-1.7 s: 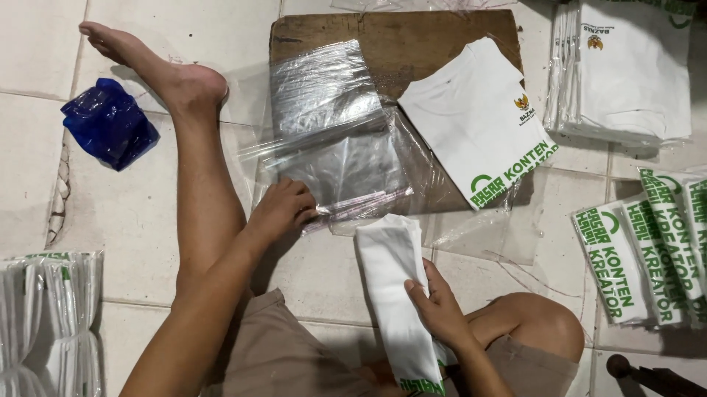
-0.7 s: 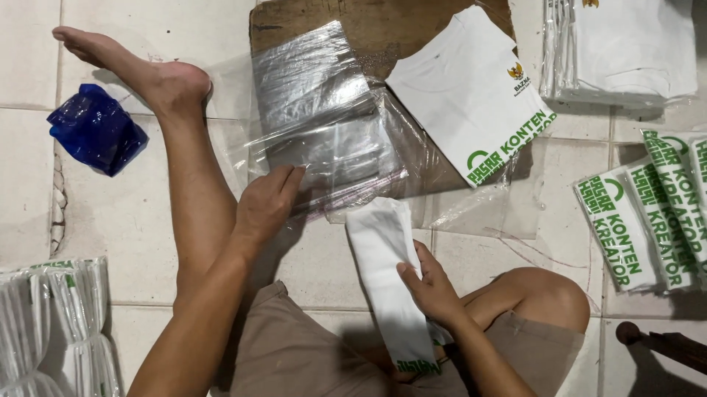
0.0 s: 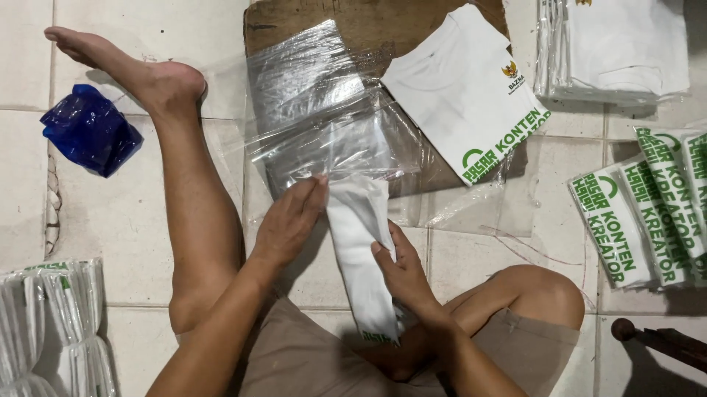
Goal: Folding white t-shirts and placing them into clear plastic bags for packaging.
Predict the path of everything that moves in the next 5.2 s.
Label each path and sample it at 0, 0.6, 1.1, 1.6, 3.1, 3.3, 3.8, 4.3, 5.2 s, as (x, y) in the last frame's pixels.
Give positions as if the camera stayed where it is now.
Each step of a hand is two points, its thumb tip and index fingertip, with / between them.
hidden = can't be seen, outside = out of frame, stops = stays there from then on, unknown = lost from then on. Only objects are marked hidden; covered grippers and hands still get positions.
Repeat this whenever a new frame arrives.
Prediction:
white t-shirt with green print: (363, 259) (364, 259) (351, 245) (341, 195) (366, 161) (358, 170) (336, 178) (325, 179) (334, 189)
clear plastic bag: (326, 141) (324, 184) (325, 192) (325, 192) (332, 164) (328, 180) (312, 185) (315, 188) (331, 188)
left hand: (320, 203)/(325, 181) (308, 214)/(250, 199) (342, 237)/(328, 231) (340, 249)/(333, 231) (375, 230)/(375, 216) (368, 243)/(365, 233) (341, 235)/(348, 229) (361, 272)/(323, 222) (328, 275)/(324, 270)
right hand: (376, 242)/(376, 215) (372, 236)/(368, 220) (354, 248)/(354, 227) (377, 228)/(374, 225) (390, 205)/(396, 194) (340, 252)/(343, 194) (285, 192)/(279, 179) (279, 199)/(258, 179) (413, 210)/(424, 213)

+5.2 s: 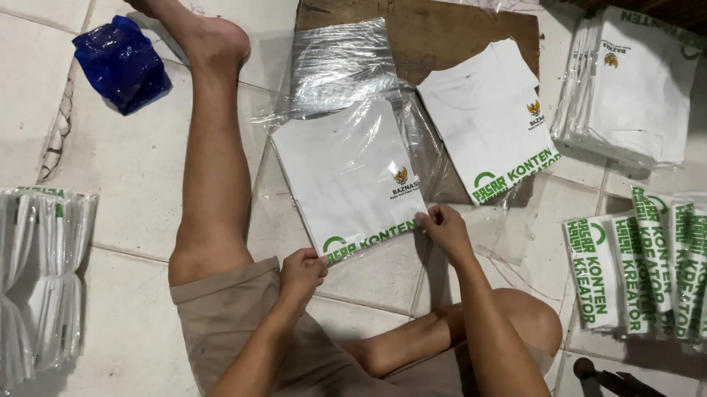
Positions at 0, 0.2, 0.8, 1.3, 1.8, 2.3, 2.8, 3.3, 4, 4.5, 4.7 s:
white t-shirt with green print: (348, 179) (349, 179) (347, 173) (351, 164) (373, 189) (333, 225) (339, 238) (339, 237) (330, 229) stops
clear plastic bag: (345, 176) (346, 178) (345, 168) (349, 159) (373, 198) (333, 217) (338, 231) (339, 230) (329, 221) stops
left hand: (325, 259)/(321, 254) (321, 272)/(319, 254) (294, 211)/(302, 214) (297, 208)/(304, 212) (242, 172)/(249, 186) (287, 229)/(269, 214) (270, 202)/(262, 199) (266, 187)/(268, 190) (262, 166)/(271, 163) stops
right hand: (418, 215)/(426, 220) (419, 220)/(426, 221) (425, 196)/(420, 206) (432, 184)/(430, 193) (510, 173)/(503, 184) (399, 225)/(406, 218) (390, 210)/(398, 218) (396, 183)/(401, 186) (332, 146)/(334, 140) (274, 163)/(274, 157) (269, 161)/(272, 157)

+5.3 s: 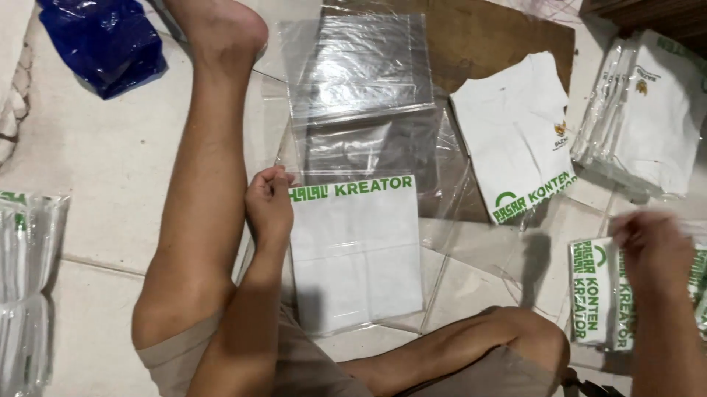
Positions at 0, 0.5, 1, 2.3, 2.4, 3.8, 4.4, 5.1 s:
white t-shirt with green print: (356, 253) (353, 247) (354, 252) (356, 248) (355, 245) outside outside outside
clear plastic bag: (356, 245) (353, 240) (354, 244) (356, 248) (355, 245) outside outside outside
white t-shirt with green print: (514, 136) (514, 136) (514, 136) (514, 136) (514, 136) (514, 136) (519, 135) (523, 154)
left hand: (279, 174)/(284, 170) (285, 173)/(285, 171) (287, 173)/(287, 169) (284, 222)/(294, 198) (278, 227)/(288, 195) unknown
right hand: (624, 228)/(610, 228) (458, 203)/(458, 194) (412, 161)/(418, 160) (424, 195)/(412, 187) (427, 194)/(412, 182) outside (510, 223)/(510, 212) (540, 240)/(542, 229)

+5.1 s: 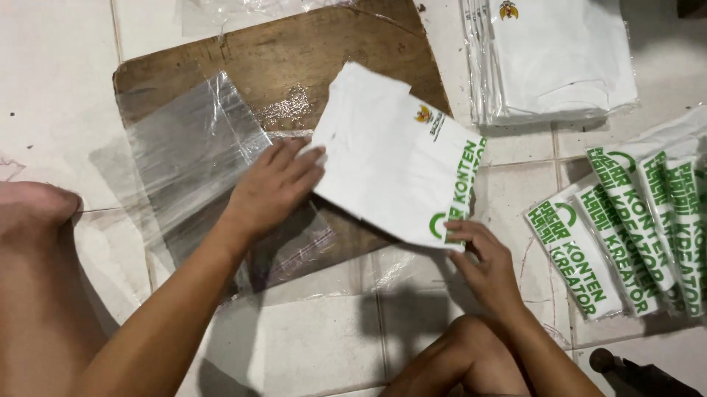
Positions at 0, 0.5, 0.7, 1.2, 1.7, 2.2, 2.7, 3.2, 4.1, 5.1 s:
white t-shirt with green print: (398, 157) (398, 182) (399, 177) (391, 174) (384, 196) (438, 339) outside (521, 390) (436, 350) (383, 376)
clear plastic bag: (226, 210) (226, 210) (226, 210) (226, 210) (226, 210) (226, 210) (226, 210) (226, 210) (240, 229) (226, 216)
left hand: (317, 175)/(319, 170) (335, 142)/(328, 139) (332, 131)/(327, 132) (333, 128)/(323, 127) (361, 202)/(355, 184) outside outside/(192, 392) outside (195, 284)/(188, 278) (201, 294)/(201, 281)
right hand: (448, 250)/(444, 237) (467, 193)/(469, 199) (465, 183)/(472, 186) (362, 156)/(376, 144) (393, 216)/(404, 185) outside/(466, 365) outside outside/(579, 362) (439, 339)/(440, 292) (374, 333)/(371, 315)

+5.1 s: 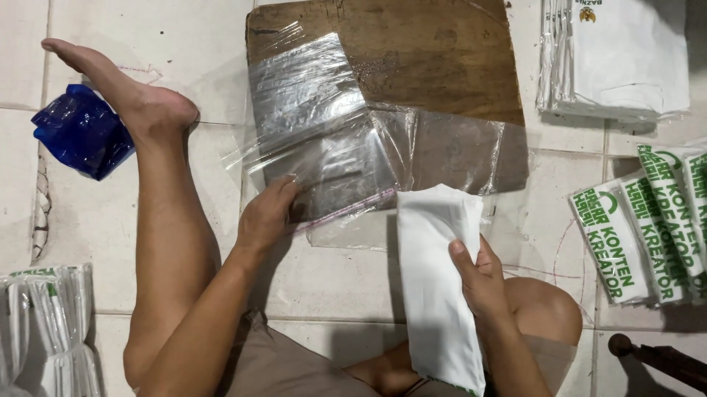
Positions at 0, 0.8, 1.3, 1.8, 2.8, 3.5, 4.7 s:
white t-shirt with green print: (442, 289) (365, 259) (370, 267) (365, 258) (350, 219) (361, 185) (373, 177)
clear plastic bag: (312, 149) (328, 148) (328, 179) (336, 186) (330, 196) (336, 189) (341, 179)
left hand: (294, 199)/(298, 188) (318, 212)/(319, 179) (346, 269)/(370, 232) (334, 230)/(323, 224) (341, 231)/(337, 232) (336, 252)/(341, 244) (369, 243)/(373, 244)
right hand: (454, 235)/(449, 225) (374, 227)/(373, 208) (371, 223)/(365, 212) (362, 225)/(356, 227) (362, 240)/(376, 222) (403, 217)/(405, 219) (413, 222)/(421, 226)

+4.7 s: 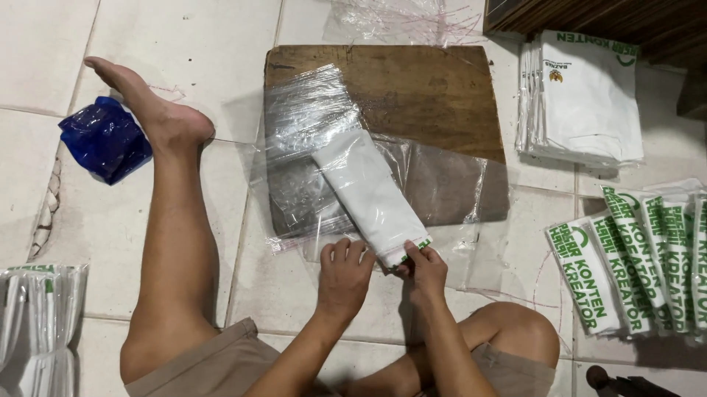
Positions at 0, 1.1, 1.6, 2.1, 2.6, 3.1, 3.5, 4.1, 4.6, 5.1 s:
white t-shirt with green print: (370, 198) (332, 208) (327, 216) (336, 231) (336, 232) (333, 210) (337, 208) (351, 192) (354, 240) (354, 268)
clear plastic bag: (340, 198) (312, 212) (321, 218) (332, 229) (333, 230) (329, 207) (335, 206) (351, 197) (354, 237) (352, 260)
left hand: (365, 256)/(369, 256) (337, 272)/(344, 268) (314, 271)/(299, 261) (290, 264)/(298, 266) (294, 265)/(289, 268) (283, 250)/(286, 253) (283, 258)/(284, 256) (258, 204)/(257, 187) (247, 200)/(241, 183) (293, 278)/(278, 263)
right hand: (405, 241)/(412, 246) (276, 210)/(272, 190) (274, 227)/(260, 201) (313, 302)/(300, 281) (396, 247)/(406, 251) (411, 228)/(409, 245) (411, 237)/(409, 253) (441, 187)/(439, 192) (452, 155)/(441, 156) (398, 261)/(413, 259)

